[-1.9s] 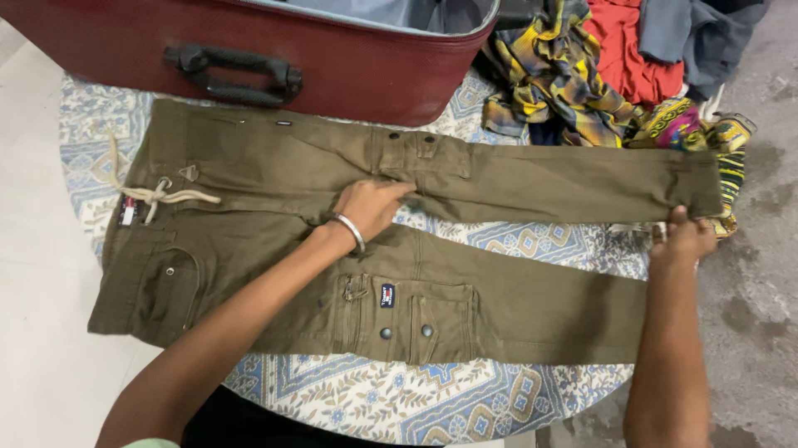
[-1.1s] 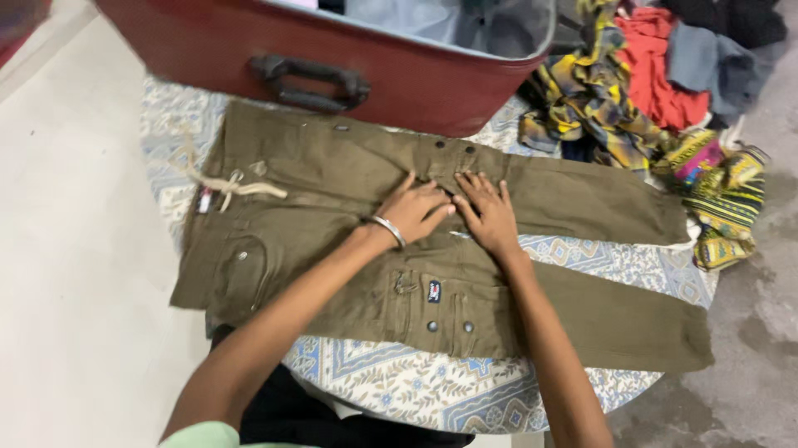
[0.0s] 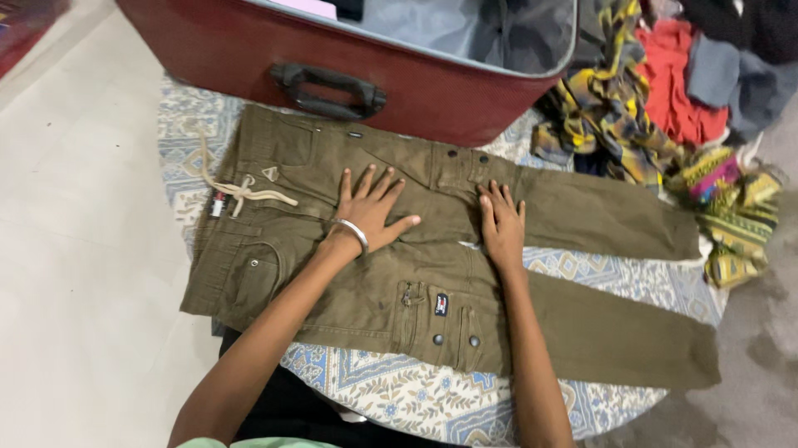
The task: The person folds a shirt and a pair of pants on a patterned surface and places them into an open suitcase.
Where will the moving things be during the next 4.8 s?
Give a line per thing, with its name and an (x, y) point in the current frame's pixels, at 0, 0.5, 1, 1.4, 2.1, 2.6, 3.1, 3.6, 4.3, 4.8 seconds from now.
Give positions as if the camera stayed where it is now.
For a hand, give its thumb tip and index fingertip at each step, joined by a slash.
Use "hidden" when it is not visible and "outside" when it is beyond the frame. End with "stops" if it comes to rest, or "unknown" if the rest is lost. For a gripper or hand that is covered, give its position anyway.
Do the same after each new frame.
olive green cargo pants: (434, 251) (434, 251) (434, 251) (434, 251) (434, 251) (434, 251) (430, 243) (430, 263) (466, 229) (471, 231)
left hand: (414, 221)/(397, 178) (414, 220)/(395, 180) (412, 221)/(394, 182) (379, 181)/(377, 177) (339, 142)/(313, 117) (334, 141)/(310, 123) (334, 167)/(315, 153) (335, 201)/(314, 195) (334, 192)/(317, 178) (289, 221)/(303, 214)
right hand: (481, 200)/(478, 187) (479, 201)/(478, 187) (477, 204)/(477, 189) (483, 201)/(480, 189) (483, 201)/(483, 187) (359, 262)/(360, 238) (343, 268)/(342, 252) (319, 269)/(335, 232) (379, 180)/(390, 174) (389, 208)/(401, 187)

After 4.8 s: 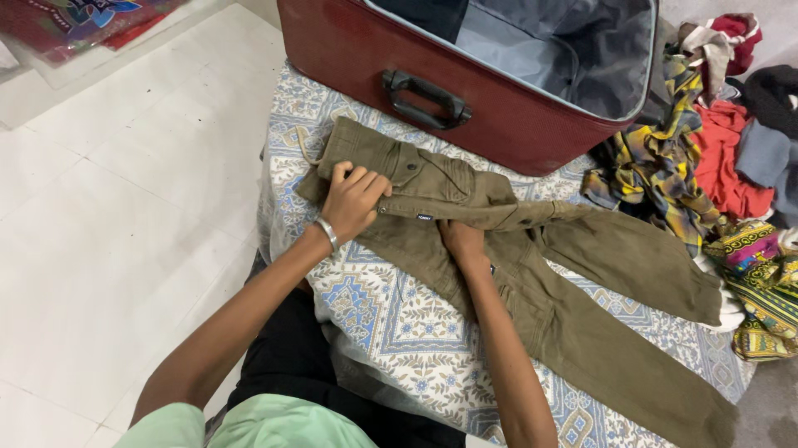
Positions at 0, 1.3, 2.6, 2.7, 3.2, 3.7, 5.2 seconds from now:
olive green cargo pants: (514, 249) (470, 243) (479, 256) (479, 259) (473, 265) (480, 259) (484, 273)
left hand: (367, 197)/(383, 192) (552, 254)/(560, 230) (478, 309)/(493, 297) (477, 309)/(492, 296) (475, 310)/(489, 297) (479, 306)/(497, 286) (501, 326)/(521, 318)
right hand: (440, 215)/(454, 199) (516, 284)/(539, 264) (636, 289)/(712, 313) (634, 291)/(702, 286) (691, 338)/(686, 338) (728, 397)/(710, 377) outside

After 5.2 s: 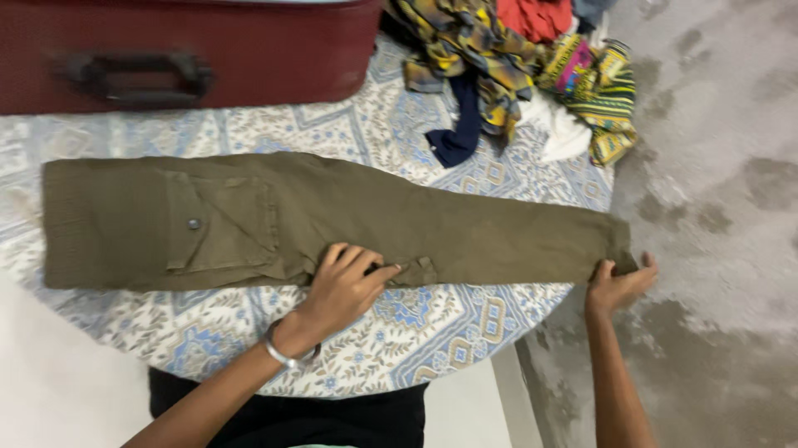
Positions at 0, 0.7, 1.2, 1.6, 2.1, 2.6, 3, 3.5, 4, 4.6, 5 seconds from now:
olive green cargo pants: (362, 224) (377, 239) (353, 247) (352, 246) (337, 232) stops
left hand: (382, 284)/(395, 267) (345, 294)/(364, 267) (193, 310)/(193, 278) (202, 314)/(187, 295) (200, 230)/(165, 189) (175, 208)/(140, 176) (165, 214)/(136, 180) (168, 199)/(134, 166) (394, 240)/(401, 207) (382, 202)/(379, 168) (371, 192)/(365, 189)
right hand: (614, 264)/(649, 255) (294, 197)/(279, 177) (255, 230)/(237, 213) (219, 221)/(218, 211) (219, 254)/(206, 213) (215, 246)/(221, 205) (309, 251)/(311, 208) (496, 233)/(519, 205) (438, 252)/(448, 213) (577, 232)/(583, 221) (581, 229)/(586, 230)

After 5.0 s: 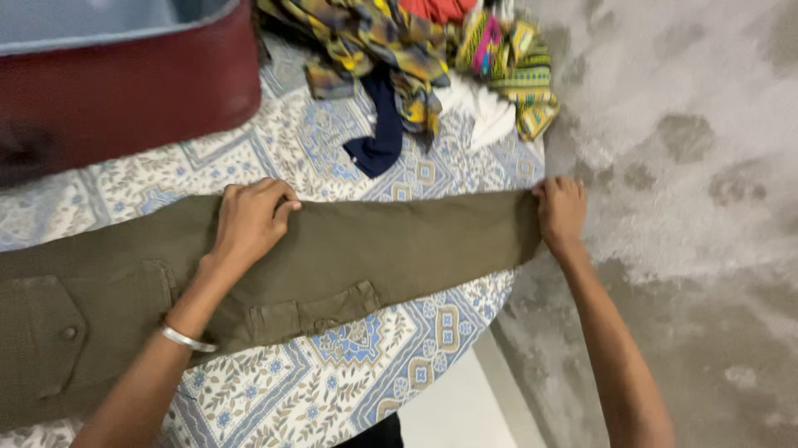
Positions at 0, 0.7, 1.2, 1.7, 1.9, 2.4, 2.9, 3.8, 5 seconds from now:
left hand: (297, 205)/(290, 203) (311, 232)/(316, 222) (312, 231)/(316, 221) (313, 231)/(319, 218) (311, 231)/(317, 218) (313, 232)/(319, 218) (314, 230)/(318, 218) (317, 225)/(320, 215) (320, 220)/(322, 210)
right hand: (538, 192)/(543, 192) (535, 198)/(550, 192) (438, 205)/(476, 178) (397, 239)/(422, 202) (400, 239)/(424, 203) (506, 226)/(515, 193) (480, 220)/(502, 185) (498, 220)/(526, 183) (492, 197)/(521, 166)

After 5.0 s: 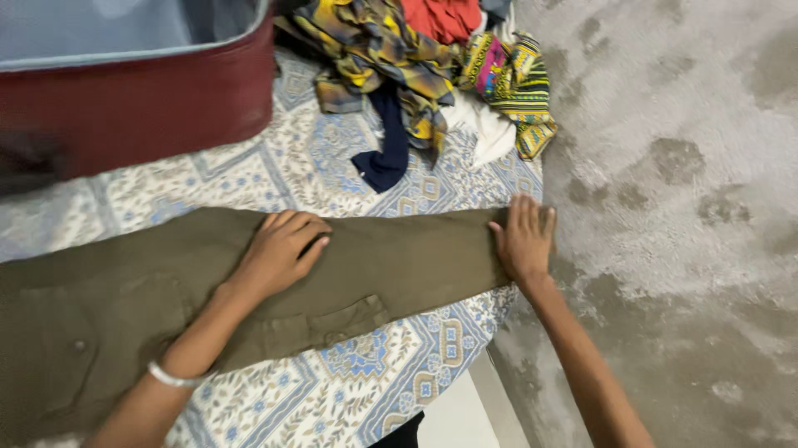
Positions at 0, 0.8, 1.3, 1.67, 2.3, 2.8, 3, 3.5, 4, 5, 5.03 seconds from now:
olive green cargo pants: (268, 280) (268, 280) (283, 285) (273, 281) (259, 276) (258, 278) (256, 277) (266, 278) (259, 278) (252, 287) (252, 287)
left hand: (323, 242)/(325, 232) (193, 247)/(167, 210) (174, 207)/(169, 209) (176, 208)/(161, 210) (174, 214)/(167, 217) (166, 224)/(168, 216) (165, 230)/(173, 210) (172, 212)/(170, 209) (173, 227)/(176, 208) (185, 221)/(184, 213) (186, 222)/(185, 213)
right hand: (489, 221)/(517, 192) (357, 262)/(362, 215) (243, 213)/(267, 207) (216, 202)/(231, 205) (211, 233)/(228, 219) (213, 254)/(206, 214) (214, 235)/(212, 207) (212, 210)/(208, 201) (183, 213)/(173, 170) (245, 212)/(242, 168) (241, 214)/(238, 172)

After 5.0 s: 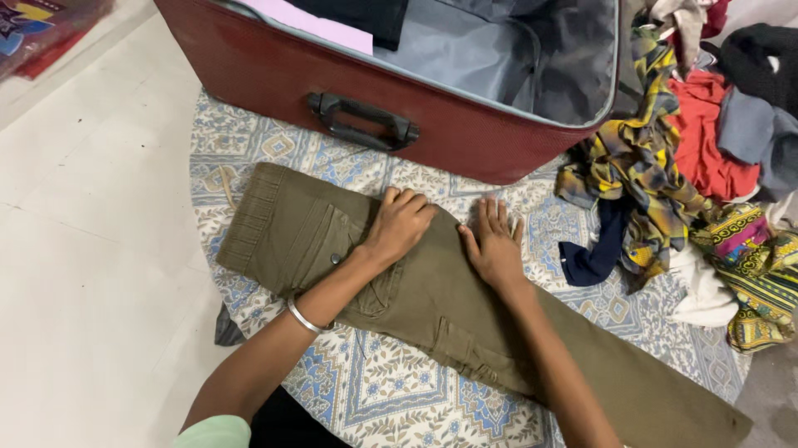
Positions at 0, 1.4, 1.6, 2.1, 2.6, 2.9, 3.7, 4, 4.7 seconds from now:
left hand: (427, 216)/(431, 209) (346, 244)/(331, 185) (304, 226)/(295, 180) (361, 245)/(330, 195) (352, 246)/(328, 197) (352, 242)/(329, 194) (364, 245)/(346, 198) (478, 308)/(485, 274) (463, 300)/(468, 265)
right hand: (459, 230)/(476, 198) (368, 244)/(376, 203) (372, 243)/(379, 204) (374, 239)/(388, 200) (475, 286)/(472, 249) (515, 317)/(517, 272) (655, 383)/(673, 358) (517, 357)/(532, 316) (532, 343)/(545, 298)

